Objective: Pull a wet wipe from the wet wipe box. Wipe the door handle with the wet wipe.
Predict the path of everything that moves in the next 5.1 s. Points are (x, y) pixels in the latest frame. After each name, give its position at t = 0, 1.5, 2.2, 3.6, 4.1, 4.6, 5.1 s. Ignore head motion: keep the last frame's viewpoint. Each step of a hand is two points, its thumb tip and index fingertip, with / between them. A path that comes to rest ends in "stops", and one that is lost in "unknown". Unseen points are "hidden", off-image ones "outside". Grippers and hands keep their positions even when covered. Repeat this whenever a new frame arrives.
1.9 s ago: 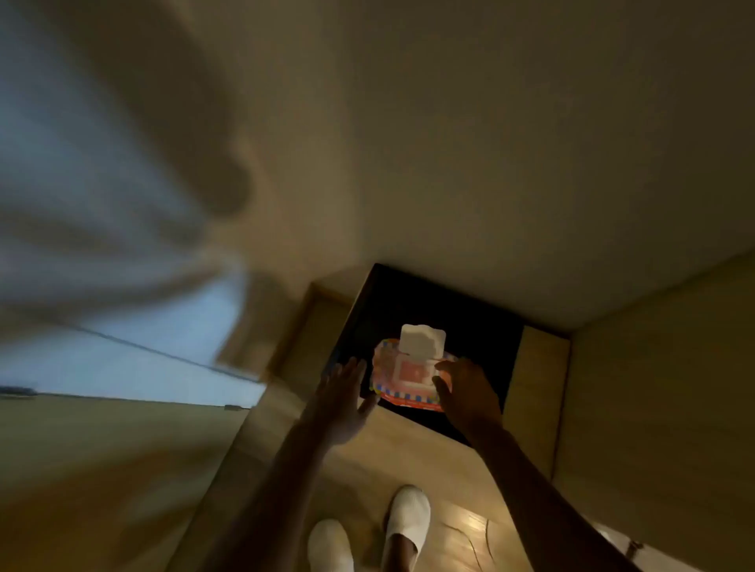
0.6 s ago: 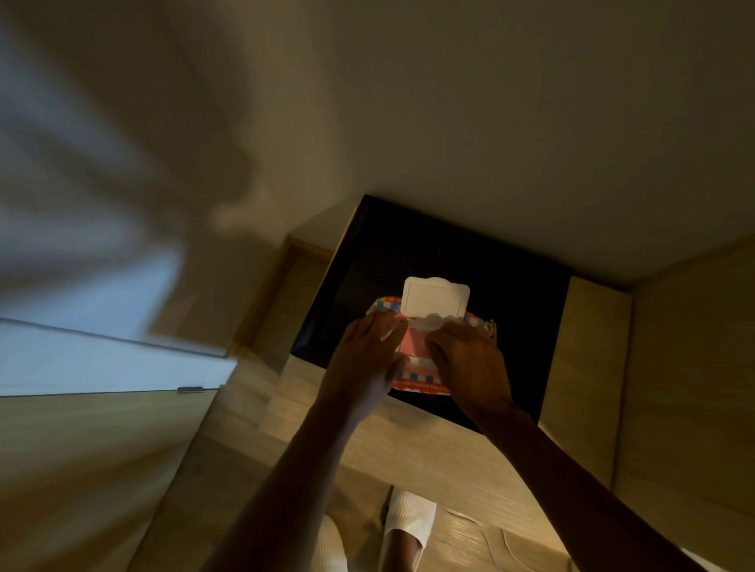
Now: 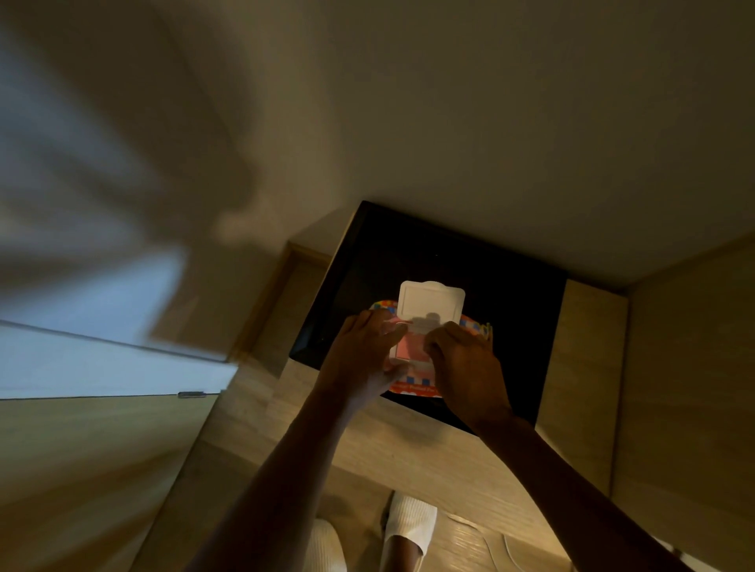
right hand: (426, 369)/(432, 354) (571, 187)/(553, 211) unknown

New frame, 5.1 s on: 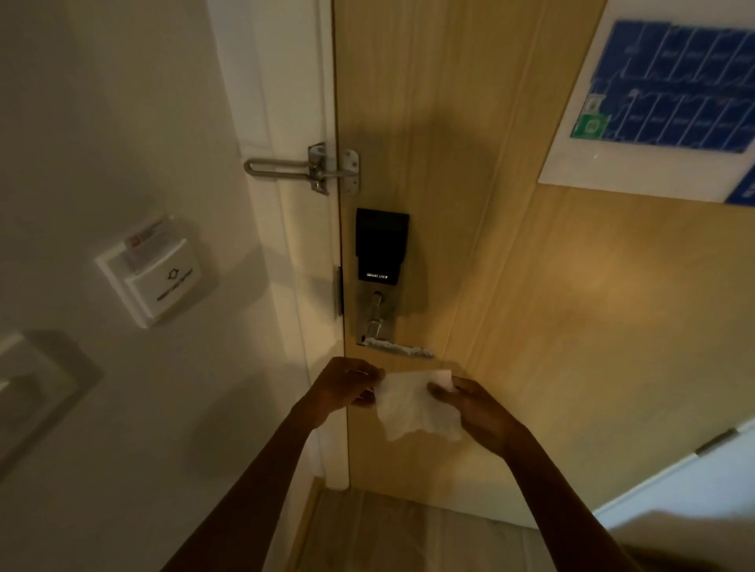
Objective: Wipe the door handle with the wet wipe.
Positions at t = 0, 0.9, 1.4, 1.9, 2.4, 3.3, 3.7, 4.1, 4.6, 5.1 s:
white wet wipe: (414, 403) (424, 330) (393, 355) (404, 361) (408, 367) (416, 359) (440, 349) (415, 341) (416, 344) (415, 354)
left hand: (386, 374)/(384, 378) (355, 323)/(361, 330) (367, 311)/(367, 324) (372, 323)/(366, 325) (377, 322)/(370, 330) stops
right hand: (430, 386)/(422, 384) (418, 338)/(416, 331) (389, 342)/(389, 334) (401, 346)/(399, 347) (410, 361)/(406, 350) (435, 340)/(427, 348) (462, 332)/(457, 327) (415, 345)/(416, 334) (408, 339)/(413, 341) (405, 344)/(410, 339)

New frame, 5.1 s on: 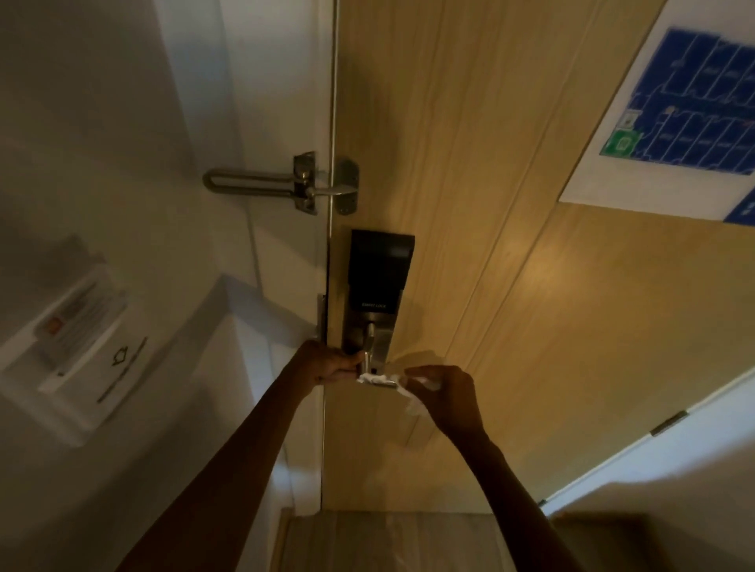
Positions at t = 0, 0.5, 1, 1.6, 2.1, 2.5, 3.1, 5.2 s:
white wet wipe: (414, 392) (407, 385) (397, 353) (355, 373) (360, 377) (407, 381) (416, 390) hidden
left hand: (363, 361)/(354, 367) (360, 358)/(353, 365) (347, 343)/(339, 360) (338, 324)/(340, 351) (339, 331)/(339, 356) (337, 330)/(338, 356) (340, 332)/(340, 354) (336, 324)/(336, 352)
right hand: (402, 381)/(404, 374) (404, 385)/(401, 375) (395, 351)/(393, 341) (354, 371)/(360, 359) (370, 387)/(368, 374) (413, 372)/(407, 369) (416, 376)/(411, 375) unknown

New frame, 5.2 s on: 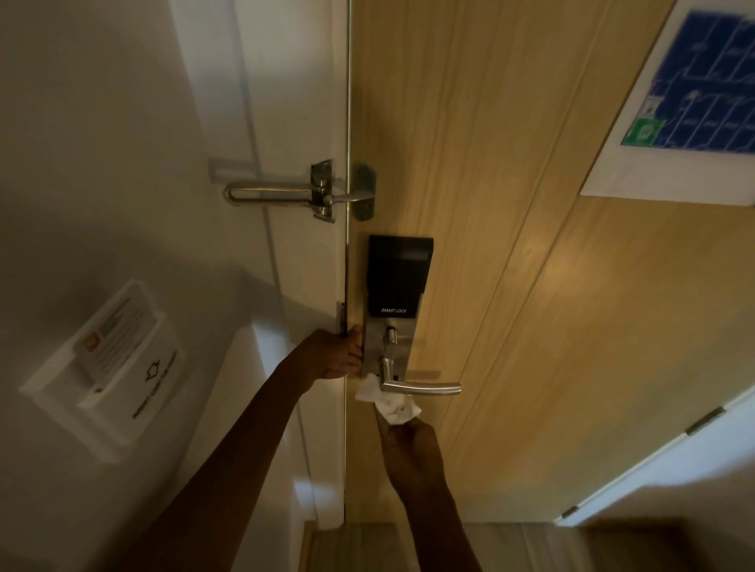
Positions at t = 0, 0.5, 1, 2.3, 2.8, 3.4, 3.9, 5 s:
white wet wipe: hidden hidden (453, 407) (468, 426) (441, 407) (429, 422) (465, 356) (397, 378)

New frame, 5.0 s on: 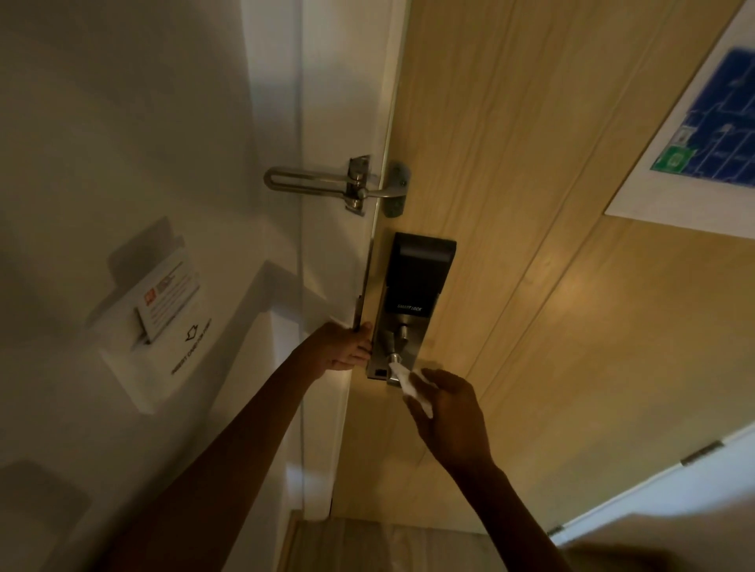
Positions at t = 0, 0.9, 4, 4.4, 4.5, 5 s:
white wet wipe: (405, 379) (415, 363) (389, 383) (411, 390) (418, 392) (445, 401)
right hand: (410, 397)/(414, 379) (424, 376)/(413, 364) (388, 402)/(383, 390) unknown

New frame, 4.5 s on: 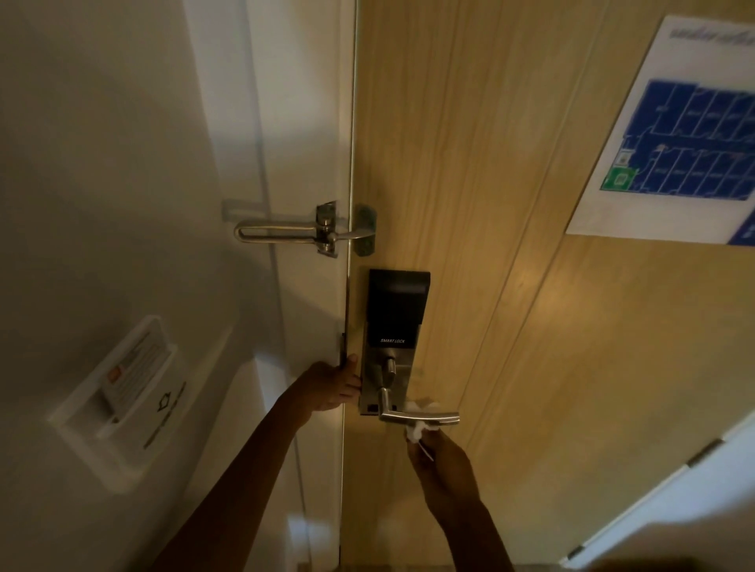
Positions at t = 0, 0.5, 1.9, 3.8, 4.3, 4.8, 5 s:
white wet wipe: (411, 423) (439, 429) (455, 433) (389, 419) (400, 423) (412, 428) (446, 430)

